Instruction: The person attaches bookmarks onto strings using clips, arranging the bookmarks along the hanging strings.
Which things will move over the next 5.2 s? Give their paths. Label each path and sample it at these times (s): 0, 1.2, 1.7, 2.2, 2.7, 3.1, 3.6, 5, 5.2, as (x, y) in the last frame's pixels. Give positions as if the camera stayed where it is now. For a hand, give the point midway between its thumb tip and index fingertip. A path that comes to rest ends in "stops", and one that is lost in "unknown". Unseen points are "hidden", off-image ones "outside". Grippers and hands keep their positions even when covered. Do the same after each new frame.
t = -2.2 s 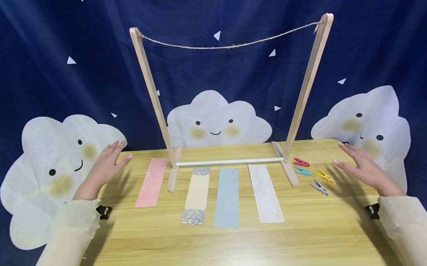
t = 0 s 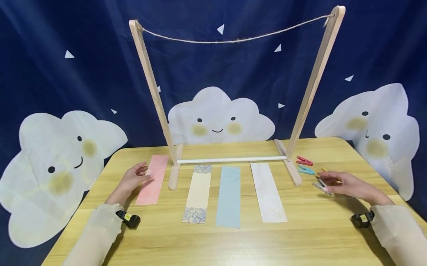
pink bookmark: (153, 180) (153, 180) (152, 179) (147, 172) (144, 163) (138, 156) (136, 148) (163, 132) (165, 129)
gray clothespin: (323, 187) (319, 183) (317, 182) (319, 179) (315, 172) (308, 166) (296, 157) (252, 106) (243, 101)
left hand: (147, 169) (147, 177) (145, 177) (138, 167) (130, 158) (125, 153) (122, 145) (148, 129) (151, 127)
right hand: (322, 181) (313, 187) (314, 184) (313, 176) (312, 166) (306, 161) (294, 151) (252, 99) (244, 93)

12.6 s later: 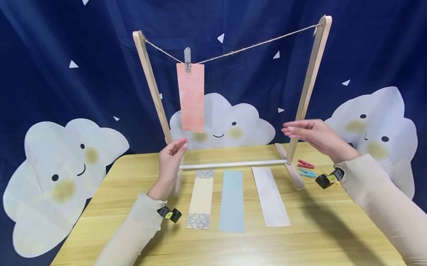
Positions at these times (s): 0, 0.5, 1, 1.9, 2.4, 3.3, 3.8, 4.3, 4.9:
yellow clothespin: (329, 177) (329, 177) (329, 177) (329, 177) (329, 177) (325, 174) (327, 173) (330, 174) (327, 168)
left hand: (185, 141) (186, 160) (189, 176) (195, 192) (199, 193) (199, 197) (201, 196) (194, 191) (193, 186)
right hand: (286, 127) (298, 148) (311, 161) (327, 167) (327, 169) (321, 174) (321, 174) (325, 170) (325, 162)

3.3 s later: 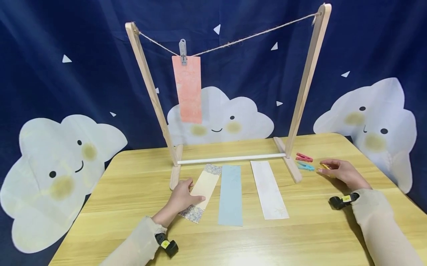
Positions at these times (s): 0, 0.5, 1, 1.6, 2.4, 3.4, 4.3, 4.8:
cream bookmark with patterned ends: (202, 193) (202, 192) (197, 190) (198, 188) (204, 175) (215, 143) (217, 115) (217, 106)
yellow clothespin: (324, 168) (325, 167) (329, 168) (326, 161) (296, 148) (263, 113) (238, 63) (226, 39)
left hand: (197, 192) (199, 191) (193, 187) (192, 182) (196, 173) (205, 143) (207, 119) (207, 111)
right hand: (319, 168) (320, 168) (324, 164) (323, 156) (296, 140) (263, 107) (239, 53) (224, 27)

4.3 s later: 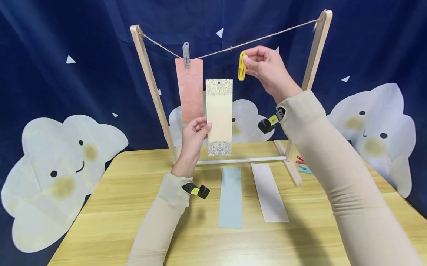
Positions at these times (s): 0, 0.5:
cream bookmark with patterned ends: (220, 117) (219, 108)
yellow clothespin: (242, 66) (230, 42)
right hand: (241, 56) (228, 30)

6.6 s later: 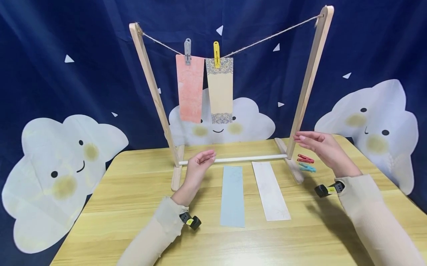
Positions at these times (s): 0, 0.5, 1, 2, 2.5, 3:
left hand: (213, 155) (222, 169) (224, 179) (229, 185) (229, 193) (228, 191)
right hand: (298, 136) (312, 150) (315, 158) (305, 164) (300, 166) (299, 166)

